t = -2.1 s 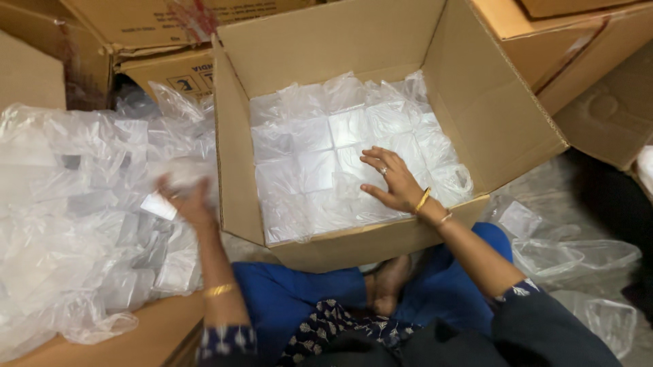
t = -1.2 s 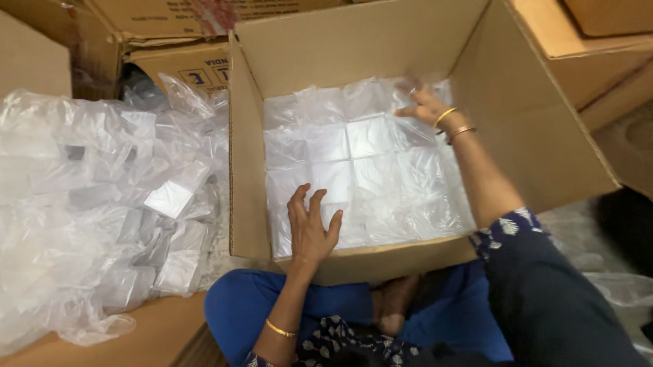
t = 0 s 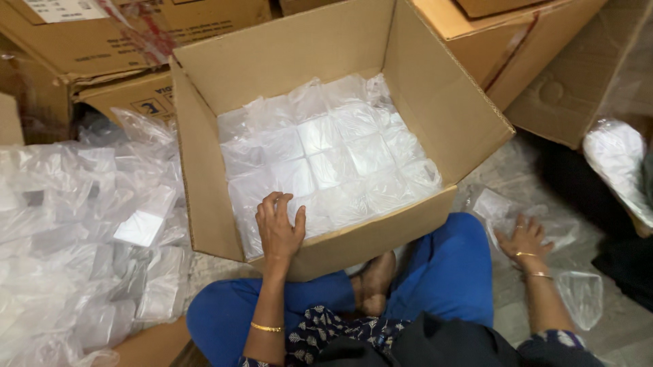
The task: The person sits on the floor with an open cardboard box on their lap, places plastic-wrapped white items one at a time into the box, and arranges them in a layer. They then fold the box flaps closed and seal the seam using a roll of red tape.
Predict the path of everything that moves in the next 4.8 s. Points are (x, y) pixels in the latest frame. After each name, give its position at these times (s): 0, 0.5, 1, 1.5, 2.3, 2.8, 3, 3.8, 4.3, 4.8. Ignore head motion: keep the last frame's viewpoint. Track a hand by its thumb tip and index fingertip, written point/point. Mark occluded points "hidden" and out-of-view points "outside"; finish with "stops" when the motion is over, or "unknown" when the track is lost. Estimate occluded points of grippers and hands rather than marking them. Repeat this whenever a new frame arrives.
plastic-wrapped white item: hidden hidden (545, 195) (420, 180) (424, 176) stops
plastic-wrapped white item: (491, 207) (491, 207) (491, 207) (491, 207) (491, 207) (491, 207) (491, 207) (557, 155) (414, 130) (405, 138)
plastic-wrapped white item: (161, 294) (161, 294) (161, 294) (161, 294) (161, 294) (161, 294) (161, 294) (161, 294) (168, 270) (138, 262)
left hand: (303, 208)/(290, 195) (303, 210)/(291, 197) (303, 210)/(291, 197) (304, 216)/(295, 204) (302, 219)/(295, 209) (120, 283)/(83, 297) (145, 267)/(112, 283) (198, 293)/(149, 285) (201, 289)/(152, 270) (111, 276)/(97, 272)
right hand: (488, 232)/(519, 205) (485, 261)/(478, 226) (515, 217)/(569, 190) (411, 199)/(393, 158) (474, 218)/(491, 177) (476, 223)/(499, 200) (478, 228)/(496, 203) (514, 186)/(572, 159) (391, 169)/(387, 118) (381, 166)/(382, 138)

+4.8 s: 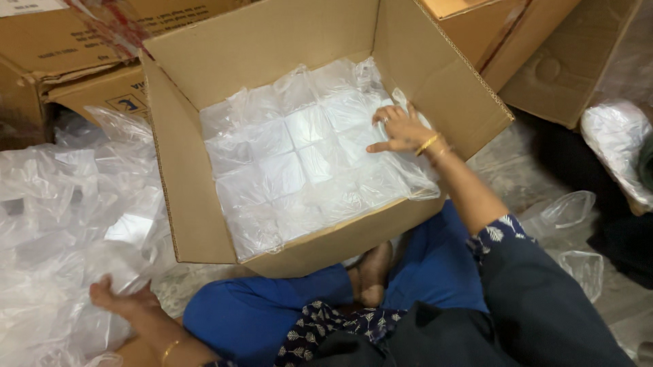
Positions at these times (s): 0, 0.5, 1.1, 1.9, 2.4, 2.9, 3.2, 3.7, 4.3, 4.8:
plastic-wrapped white item: (124, 270) (234, 168) (373, 95) (386, 98) (386, 98) (386, 98) (386, 98) hidden hidden hidden
plastic-wrapped white item: (553, 215) (553, 215) (540, 222) (502, 179) (388, 31) (371, 67) (369, 67) hidden hidden hidden
left hand: (102, 281)/(87, 277) (264, 209)/(196, 164) (388, 121)/(383, 98) (479, 229)/(512, 198) (374, 79)/(374, 35) (375, 84)/(363, 76) (373, 86)/(363, 76) (354, 151)/(354, 121) (43, 222)/(45, 197) (319, 159)/(290, 128)
right hand: (375, 154)/(375, 124) (392, 214)/(389, 173) (506, 221)/(555, 210) (492, 203)/(519, 172) (381, 187)/(383, 164) (384, 193)/(386, 171) (462, 165)/(482, 140) (344, 187)/(345, 141) (334, 170)/(341, 126) (337, 168)/(341, 126)

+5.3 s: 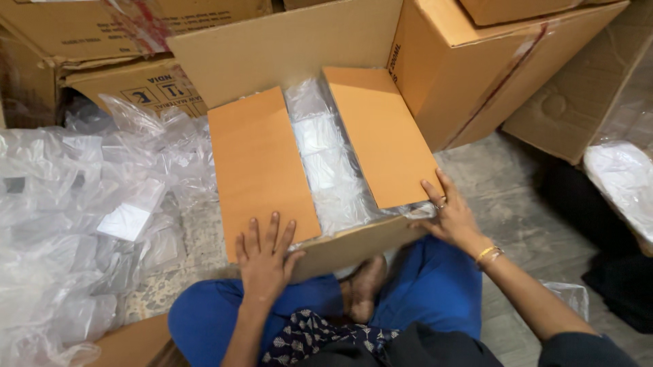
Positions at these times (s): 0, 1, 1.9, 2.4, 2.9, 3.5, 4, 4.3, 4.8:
cardboard box: (324, 163) (324, 163) (328, 166) (326, 162) (324, 157) (323, 161) (324, 168) (321, 168) (311, 176)
left hand: (304, 250)/(291, 218) (243, 257)/(255, 225) (325, 169)/(305, 134) (313, 141)/(298, 114) (296, 49)/(285, 50) (321, 74)/(304, 65) (326, 81)/(310, 91) (319, 85)/(306, 92) (314, 92)/(301, 94)
right hand: (414, 226)/(423, 177) (440, 190)/(425, 171) (392, 132)/(419, 94) (317, 145)/(331, 112) (313, 141)/(329, 100) (313, 159)/(325, 126) (333, 240)/(342, 201) (330, 234)/(334, 202) (327, 222)/(334, 185)

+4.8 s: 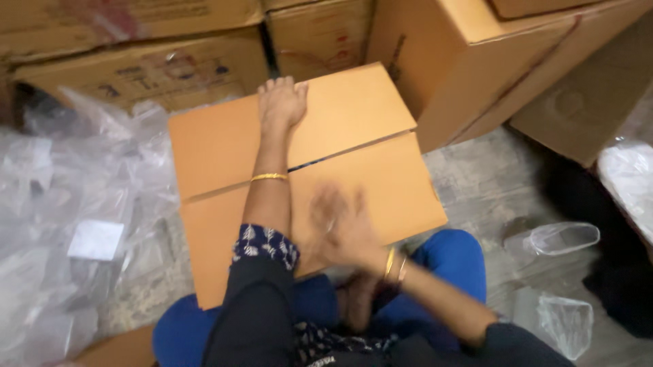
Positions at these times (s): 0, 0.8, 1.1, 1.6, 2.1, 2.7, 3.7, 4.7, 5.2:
cardboard box: (304, 173) (312, 155) (306, 155) (300, 158) (300, 158) (300, 158) (304, 170) (299, 175) (299, 175)
roll of red tape: hidden hidden hidden hidden hidden (69, 190) (305, 100) (321, 100) (323, 115)
left hand: (306, 82)/(292, 83) (244, 121)/(221, 99) (213, 213)/(198, 192) (232, 336)/(226, 326) (247, 321)/(246, 324) (59, 209)/(55, 188) (305, 119)/(307, 102) (322, 134)/(328, 115) (320, 149)/(330, 129)
right hand: (321, 229)/(328, 189) (365, 110)/(373, 87) (359, 102)/(366, 80) (355, 101)/(361, 79) (352, 102)/(359, 78) (356, 107)/(360, 85) (400, 120)/(405, 116) (325, 127)/(314, 113) (314, 141)/(336, 77)

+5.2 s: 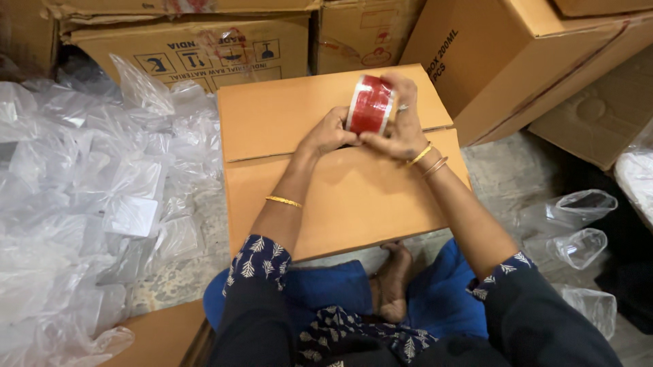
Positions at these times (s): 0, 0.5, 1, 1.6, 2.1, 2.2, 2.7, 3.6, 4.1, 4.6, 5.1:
roll of red tape: (371, 106) (378, 108) (391, 129) (441, 130) (450, 133) (450, 132) (451, 134) (318, 140) (249, 152) (194, 167) (192, 171)
left hand: (360, 140)/(372, 122) (360, 134)/(374, 120) (376, 117)/(372, 118) (435, 96)/(412, 112) (439, 97)/(412, 112) (440, 98)/(411, 112) (433, 99)/(415, 114) (311, 137)/(311, 133) (247, 138)/(244, 139) (224, 145)/(205, 149) (224, 148)/(199, 154)
right hand: (364, 130)/(395, 68) (397, 72)/(401, 76) (527, 88)/(519, 101) (462, 149)/(459, 150) (406, 152)/(403, 159) (393, 155)/(393, 163) (406, 158)/(389, 153) (416, 184)/(464, 138) (392, 166)/(410, 108) (395, 163)/(397, 119) (334, 79)/(343, 55)

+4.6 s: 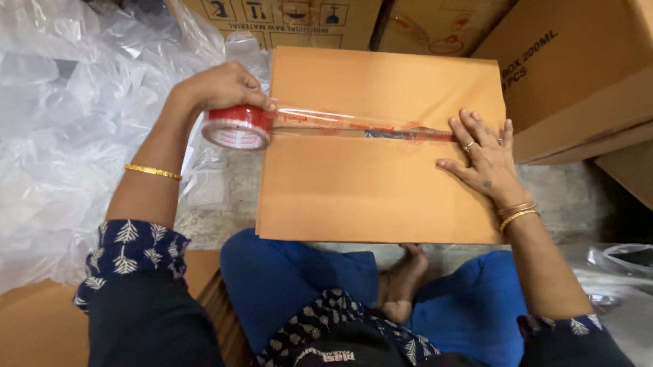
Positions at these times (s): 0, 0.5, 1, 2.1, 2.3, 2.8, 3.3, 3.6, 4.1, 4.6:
cardboard box: (383, 143) (383, 143) (383, 149) (398, 139) (419, 141) stops
roll of red tape: (238, 125) (235, 128) (233, 137) (254, 149) (293, 179) (289, 186) (281, 191) (262, 203) (285, 198) (285, 198)
left hand: (270, 108)/(250, 107) (269, 111)/(244, 112) (267, 124)/(248, 125) (268, 113)/(263, 122) (296, 143)/(291, 153) (295, 149)/(292, 162) (282, 204)/(281, 183) (279, 194)/(270, 188) (282, 160)/(258, 136) (293, 147)/(259, 134)
right hand: (440, 166)/(455, 119) (398, 61)/(414, 35) (399, 64)/(417, 58) (280, 251)/(278, 232) (336, 279)/(335, 266) (295, 173)/(295, 114) (300, 177)/(287, 121) (299, 176)/(286, 119) (313, 165)/(285, 116) (305, 154)/(290, 105)

